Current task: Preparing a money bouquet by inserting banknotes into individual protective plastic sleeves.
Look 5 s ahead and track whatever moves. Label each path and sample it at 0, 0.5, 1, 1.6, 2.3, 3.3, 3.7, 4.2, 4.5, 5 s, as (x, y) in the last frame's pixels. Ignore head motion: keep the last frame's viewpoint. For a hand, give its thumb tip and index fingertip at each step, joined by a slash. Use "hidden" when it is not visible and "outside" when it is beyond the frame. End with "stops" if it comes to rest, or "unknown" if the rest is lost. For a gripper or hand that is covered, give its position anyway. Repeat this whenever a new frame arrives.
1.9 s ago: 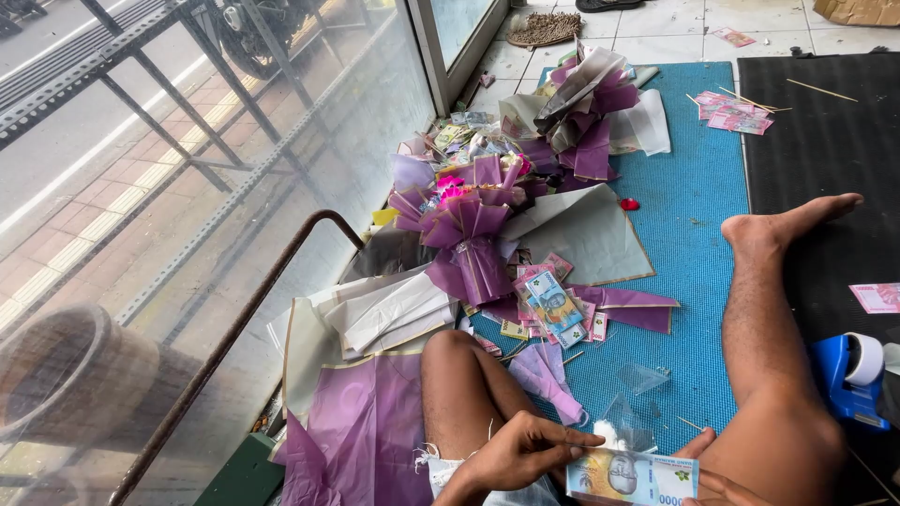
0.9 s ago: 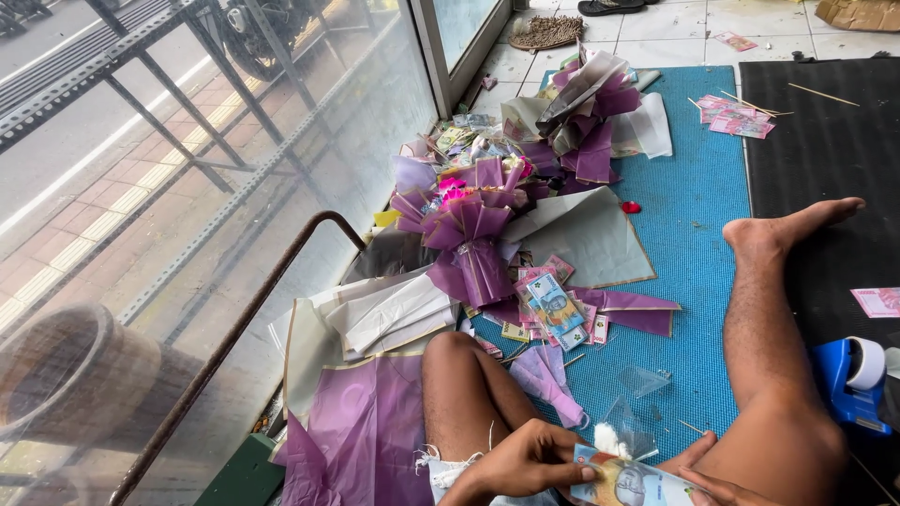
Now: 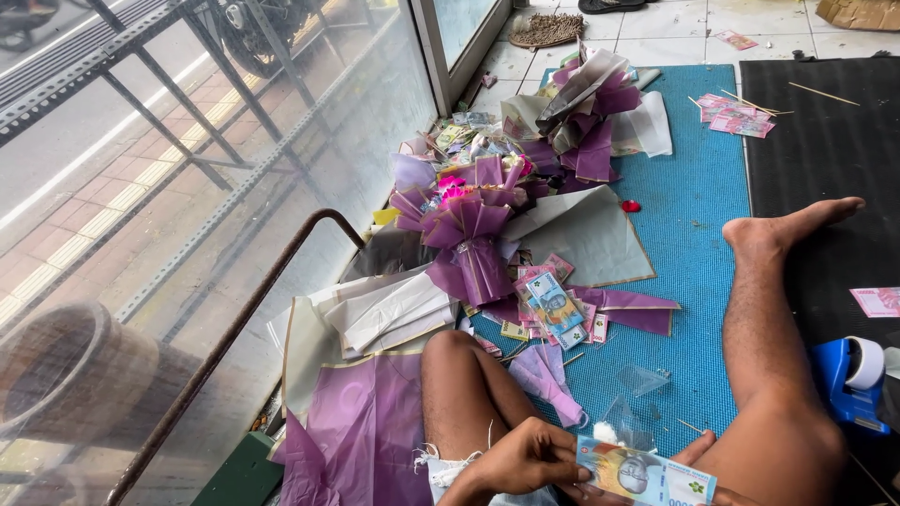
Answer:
left hand: (589, 476)/(579, 481) (583, 472)/(577, 479) (589, 472)/(602, 467) (593, 475)/(614, 460) (590, 461)/(619, 457) (583, 465)/(604, 460) (592, 474)/(609, 461) (593, 475)/(596, 478) (581, 471)/(595, 464) (585, 473)/(591, 477)
right hand: (738, 202)/(835, 206) (759, 167)/(832, 216) (732, 208)/(833, 203) (764, 165)/(830, 216) (747, 170)/(828, 214) (743, 179)/(832, 213) (746, 170)/(828, 213) (741, 170)/(830, 209) (735, 182)/(825, 209) (733, 224)/(825, 204)

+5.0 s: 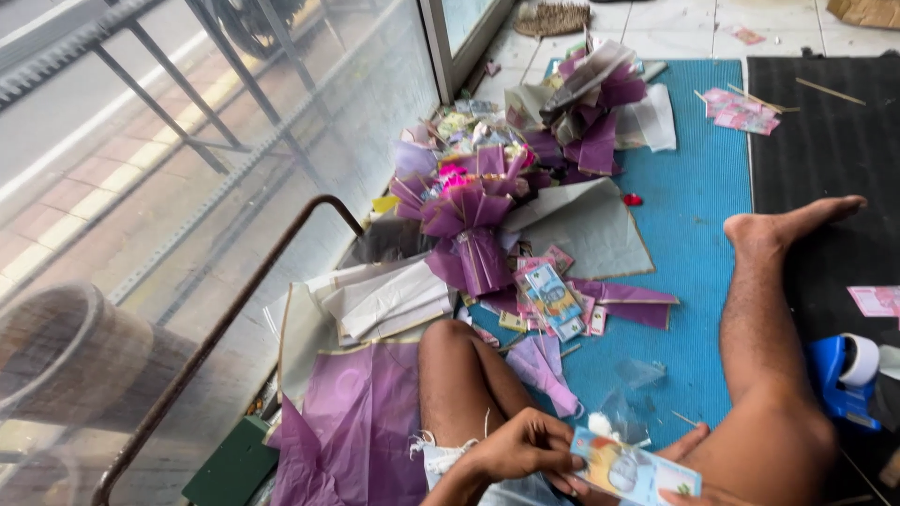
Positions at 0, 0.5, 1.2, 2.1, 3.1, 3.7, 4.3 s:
light blue banknote in a clear sleeve: (634, 471) (568, 334) (558, 284) stops
clear plastic sleeve: hidden hidden (625, 402) (645, 388) (614, 389) (610, 420) (621, 427)
left hand: (584, 466)/(590, 470) (536, 339)/(536, 335) (522, 311)/(512, 303) (601, 423)/(602, 400) (609, 395)/(612, 386) (567, 366)/(606, 385) (609, 403)/(604, 385)
right hand: (737, 221)/(832, 203) (743, 195)/(838, 207) (772, 169)/(825, 204) (838, 179)/(853, 200) (812, 167)/(844, 213) (840, 177)/(845, 212) (767, 155)/(838, 198)

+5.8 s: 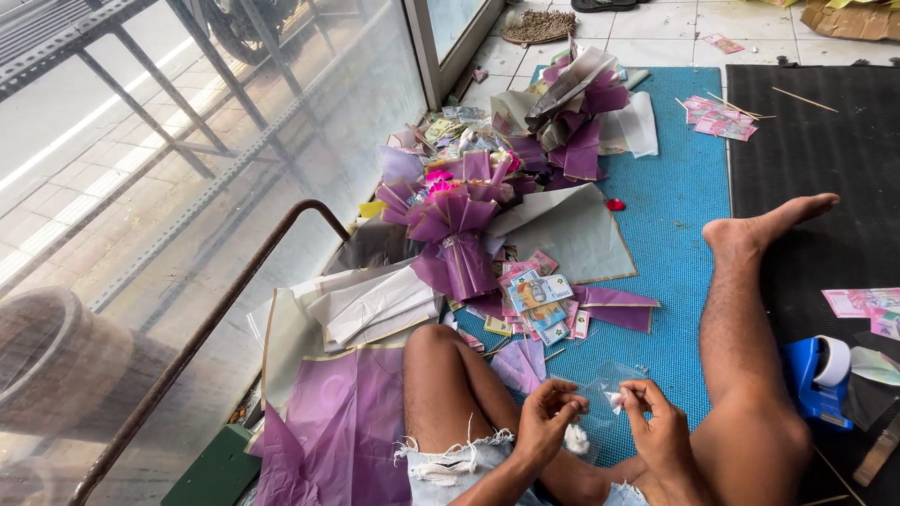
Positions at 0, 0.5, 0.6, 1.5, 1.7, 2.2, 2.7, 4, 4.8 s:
clear plastic sleeve: (598, 403) (594, 411) (595, 412) (601, 430) (602, 459) (558, 434) (569, 435) (593, 440) (579, 429)
creased blue 50000 banknote: outside outside outside outside outside outside outside (637, 431) (615, 425)
left hand: (577, 401)/(580, 390) (592, 412)/(582, 411) (593, 417)/(591, 417) (591, 443)/(622, 426) (604, 445)/(621, 425) (555, 411)/(559, 395) (559, 408)/(561, 399) (620, 443)/(613, 422) (584, 402)/(556, 428)
right hand: (787, 161)/(809, 217) (772, 163)/(823, 218) (752, 169)/(825, 218) (625, 399)/(628, 388) (637, 403)/(635, 395) outside outside (628, 431)/(638, 438) (615, 476)/(615, 438)

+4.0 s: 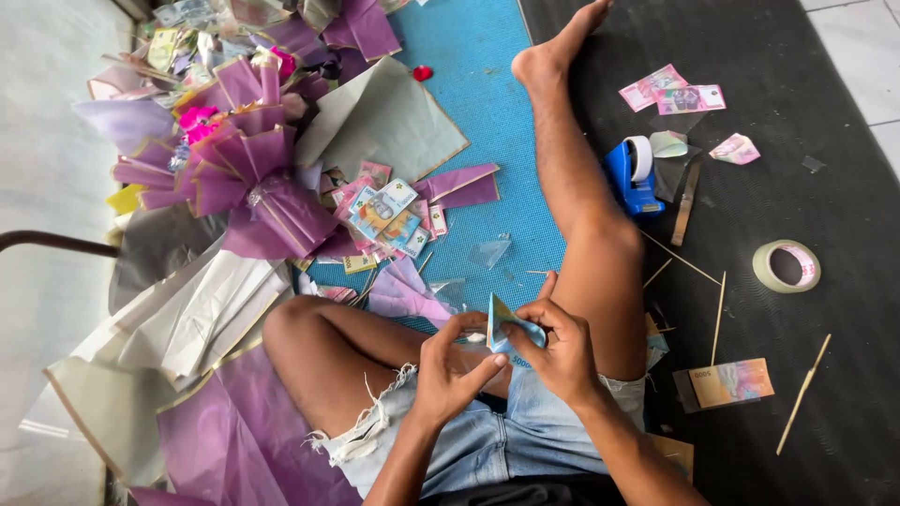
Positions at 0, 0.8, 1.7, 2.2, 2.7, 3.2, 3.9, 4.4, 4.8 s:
clear plastic sleeve: (478, 358) (466, 345) (468, 331) (473, 351) (486, 366) stops
creased blue 50000 banknote: (512, 332) (491, 335) (537, 325) (606, 285) (585, 310) (568, 320) (542, 336) (533, 335) (526, 339)
left hand: (501, 350)/(490, 328) (460, 316)/(445, 356) (462, 325)/(475, 316) (497, 343)/(487, 320) (517, 363)/(502, 335) (518, 355)/(495, 331) (512, 352)/(489, 330) (514, 355)/(489, 330) (515, 360)/(491, 332)
right hand: (507, 326)/(518, 327) (511, 373)/(497, 342) (504, 372)/(494, 361) (554, 301)/(561, 264) (523, 308)/(550, 285) (517, 321)/(526, 302) (504, 338)/(500, 326) (514, 336)/(502, 318) (516, 334)/(509, 312)

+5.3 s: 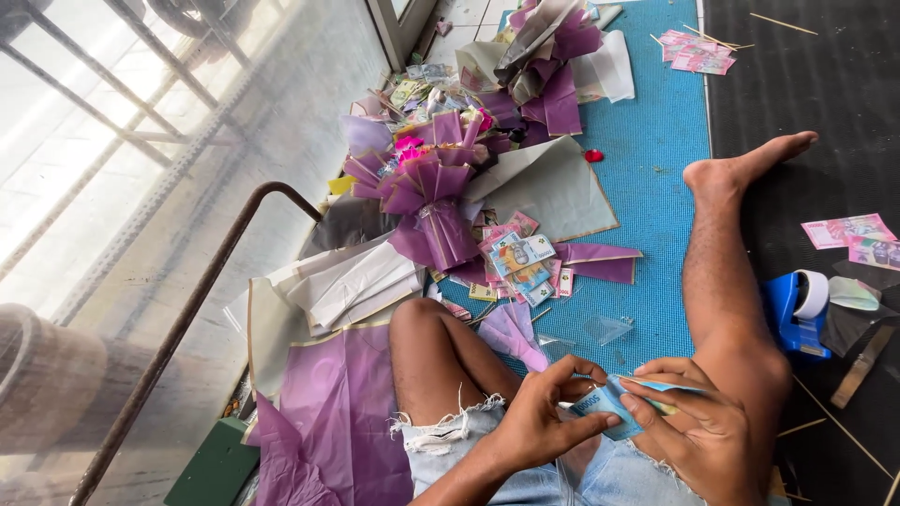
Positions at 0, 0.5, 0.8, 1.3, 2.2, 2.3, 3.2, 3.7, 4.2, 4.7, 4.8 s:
clear plastic sleeve: (584, 408) (586, 408) (585, 412) (585, 411) (582, 404) (586, 401) (592, 413) (593, 414) (620, 390) stops
creased blue 50000 banknote: (626, 398) (630, 397) (624, 396) (614, 402) (601, 397) (602, 395) (600, 408) (598, 414) (625, 391) (618, 393) (618, 394)
left hand: (618, 420)/(605, 384) (615, 416)/(599, 387) (615, 420)/(595, 388) (616, 422)/(597, 388) (610, 416)/(592, 380) (612, 419)/(593, 380) (618, 442)/(612, 383) (620, 457)/(618, 382) (569, 368)/(558, 400) (570, 372)/(581, 385) (571, 372)/(580, 385)
right hand: (626, 400)/(625, 379) (615, 405)/(624, 379) (607, 409)/(609, 385) (612, 406)/(612, 390) (628, 397)/(633, 354) (636, 387)/(634, 359) (620, 417)/(615, 403) (607, 434)/(608, 416) (667, 398)/(676, 396) (667, 403)/(671, 402) (667, 405)/(671, 404)

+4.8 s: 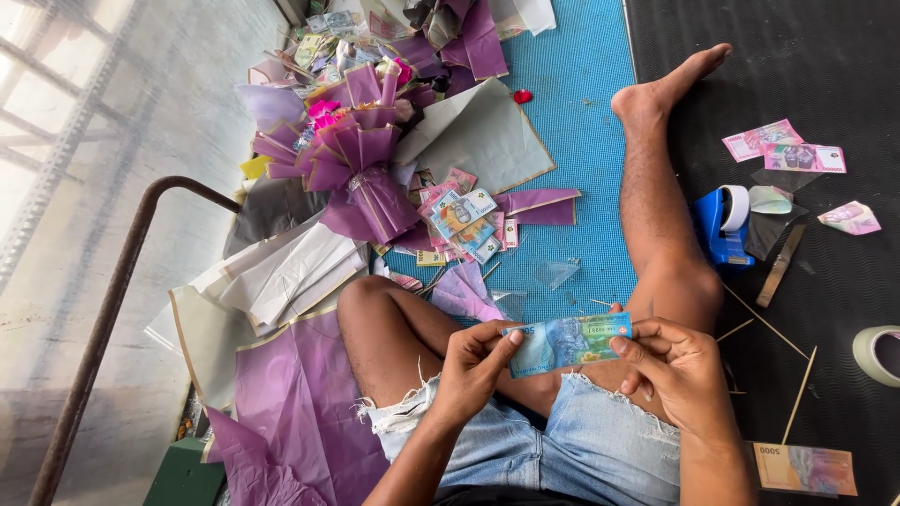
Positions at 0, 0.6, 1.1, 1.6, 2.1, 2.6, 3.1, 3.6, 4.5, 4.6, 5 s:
clear plastic sleeve: (565, 344) (563, 349) (564, 346) (540, 373) (553, 378) (560, 410) (559, 432) (562, 427) (575, 378) (575, 378) (554, 375)
creased blue 50000 banknote: (568, 344) (563, 349) (564, 346) (540, 375) (553, 381) (560, 413) (559, 433) (562, 427) (575, 378) (575, 378) (554, 375)
left hand: (519, 332)/(531, 343) (527, 337)/(533, 341) (530, 340)/(537, 337) (541, 374)/(546, 352) (548, 363)/(546, 352) (538, 368)/(557, 364) (524, 387)/(558, 391) (547, 391)/(550, 384) (550, 378)/(550, 350) (548, 377)/(549, 349) (531, 360)/(537, 346)
right hand: (615, 345)/(618, 343) (602, 352)/(604, 354) (607, 347)/(613, 348) (563, 374)/(570, 355) (582, 346)/(579, 332) (589, 375)/(574, 366) (602, 398)/(585, 393) (596, 386)/(585, 389) (574, 359)/(592, 288) (577, 357)/(593, 288) (576, 364)/(583, 306)

